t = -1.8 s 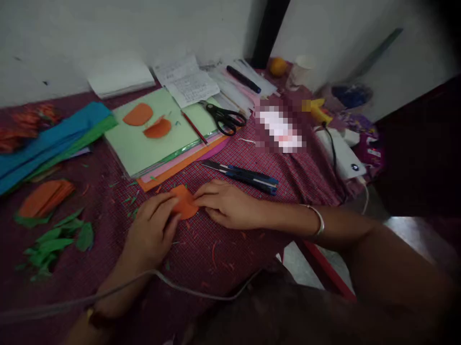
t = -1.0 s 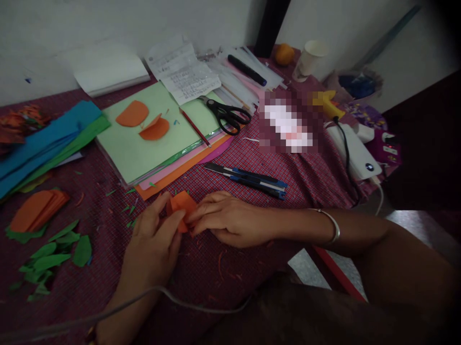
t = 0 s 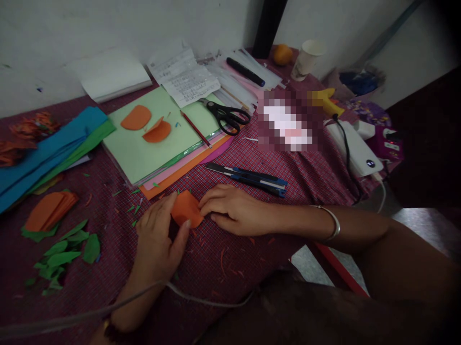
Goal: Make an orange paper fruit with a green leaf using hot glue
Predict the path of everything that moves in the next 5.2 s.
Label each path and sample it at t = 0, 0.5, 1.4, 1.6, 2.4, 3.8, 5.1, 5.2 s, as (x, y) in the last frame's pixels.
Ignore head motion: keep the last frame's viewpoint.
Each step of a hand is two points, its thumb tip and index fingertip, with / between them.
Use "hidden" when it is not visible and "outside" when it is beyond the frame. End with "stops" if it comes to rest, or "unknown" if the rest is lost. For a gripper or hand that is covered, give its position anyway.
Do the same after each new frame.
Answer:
stack of folded orange paper cutouts: (187, 209) (186, 209) (186, 208) (188, 209) (173, 208) (183, 200) (181, 195) (183, 194)
left hand: (187, 219)/(180, 194) (184, 211)/(175, 190) (193, 209)/(179, 196) (191, 197)/(179, 188) (174, 213)/(175, 206) (191, 209)/(177, 179) (181, 210)/(172, 210) (188, 212)/(179, 210)
right hand: (212, 215)/(202, 222) (210, 219)/(200, 219) (206, 217)/(199, 217) (206, 217)/(201, 217) (202, 206)/(187, 192) (192, 194)/(186, 194) (182, 204)/(179, 194) (184, 204)/(179, 195)

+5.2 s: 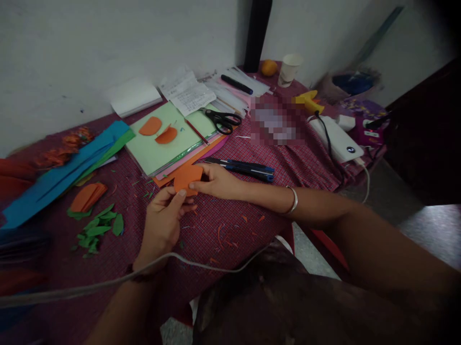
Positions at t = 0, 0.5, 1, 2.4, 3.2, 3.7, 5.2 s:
stack of folded orange paper cutouts: (187, 178) (194, 196) (162, 183) (189, 202) (202, 209) (202, 206) (199, 210)
left hand: (189, 190)/(183, 192) (191, 202)/(185, 211) (166, 191)/(165, 187) (184, 205)/(188, 200) (199, 211)/(202, 210) (199, 212)/(201, 211) (195, 215)/(196, 211)
right hand: (187, 187)/(184, 180) (201, 195)/(200, 196) (198, 192)/(178, 174) (194, 190)/(191, 194) (201, 211)/(200, 206) (195, 199)/(200, 202) (201, 220)/(198, 207)

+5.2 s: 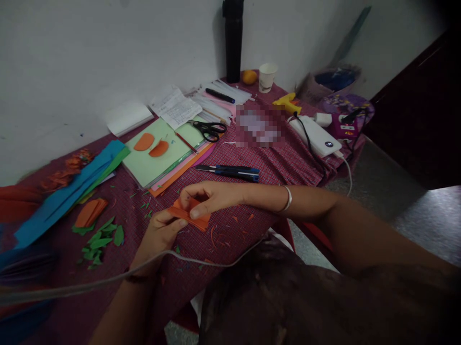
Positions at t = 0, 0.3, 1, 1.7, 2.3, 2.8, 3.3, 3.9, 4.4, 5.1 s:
right hand: (187, 222)/(188, 211) (188, 220)/(187, 213) (185, 207)/(179, 197) (184, 216)/(188, 213) (185, 207)/(178, 197) (183, 217)/(192, 211) (185, 221)/(194, 211) (185, 214)/(193, 211) (181, 209)/(176, 194) (185, 220)/(190, 210)

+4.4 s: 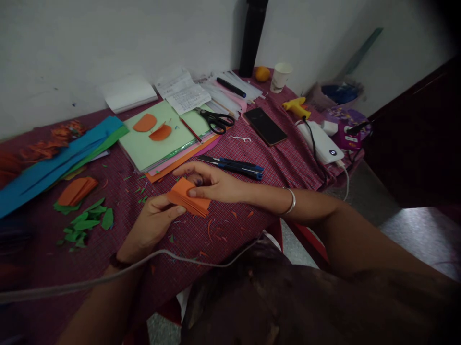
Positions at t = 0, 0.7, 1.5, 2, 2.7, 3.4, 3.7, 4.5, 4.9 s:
stack of folded orange paper cutouts: (189, 197) (188, 200) (188, 199) (190, 200) (189, 189) (188, 176) (185, 183) (177, 185) (179, 187)
stack of folded orange paper cutouts: hidden hidden hidden hidden (180, 193) (108, 236) (102, 274) stops
left hand: (184, 207)/(188, 198) (187, 209)/(188, 202) (188, 209)/(189, 201) (186, 208)/(188, 200) (185, 199)/(181, 190) (108, 240)/(97, 246) (102, 271)/(84, 266) (183, 192)/(174, 194) (184, 194)/(177, 192)
right hand: (184, 198)/(178, 181) (190, 208)/(192, 199) (189, 207)/(194, 199) (187, 199)/(188, 194) (192, 194)/(188, 194) (195, 178)/(190, 177) (193, 184)/(187, 185) (187, 189)/(188, 185) (189, 189)/(195, 189)

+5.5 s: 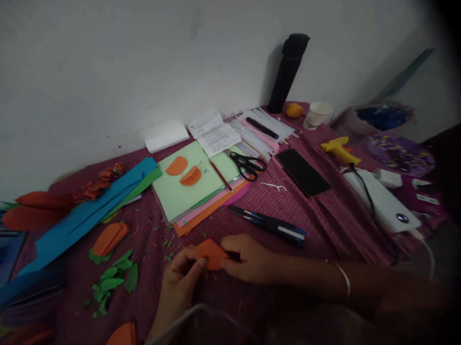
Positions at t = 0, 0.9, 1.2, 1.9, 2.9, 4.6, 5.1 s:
stack of folded orange paper cutouts: (211, 254) (206, 249) (201, 255) (199, 252) (209, 265) hidden (218, 260)
right hand: (221, 263)/(232, 262) (224, 254)/(220, 250) (217, 279)/(200, 243) (218, 287)/(199, 252) (215, 280)/(220, 265) (350, 178)/(338, 178) (335, 156)/(347, 146)

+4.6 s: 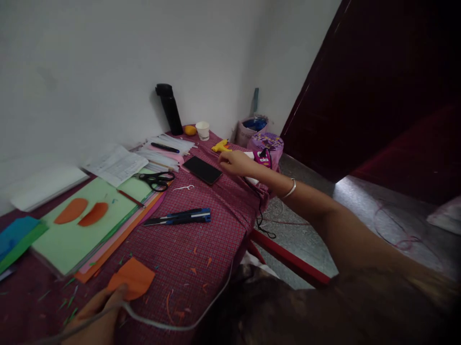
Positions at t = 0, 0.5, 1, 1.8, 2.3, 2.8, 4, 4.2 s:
stack of folded orange paper cutouts: hidden (138, 276) (139, 278) (140, 281) (136, 278) (137, 280) (139, 285) (139, 284)
yellow hot glue gun: (221, 147) (220, 147) (220, 125) (155, 245) (168, 251) (163, 245) (161, 246) (165, 251)
white paper cup: (203, 130) (203, 130) (194, 137) (187, 145) stops
right hand: (222, 164)/(219, 166) (222, 154)/(226, 146) (218, 128)/(226, 126) (156, 259)/(155, 252) (170, 266)/(169, 258) (166, 259)/(164, 254) (162, 261)/(152, 253) (168, 267)/(159, 260)

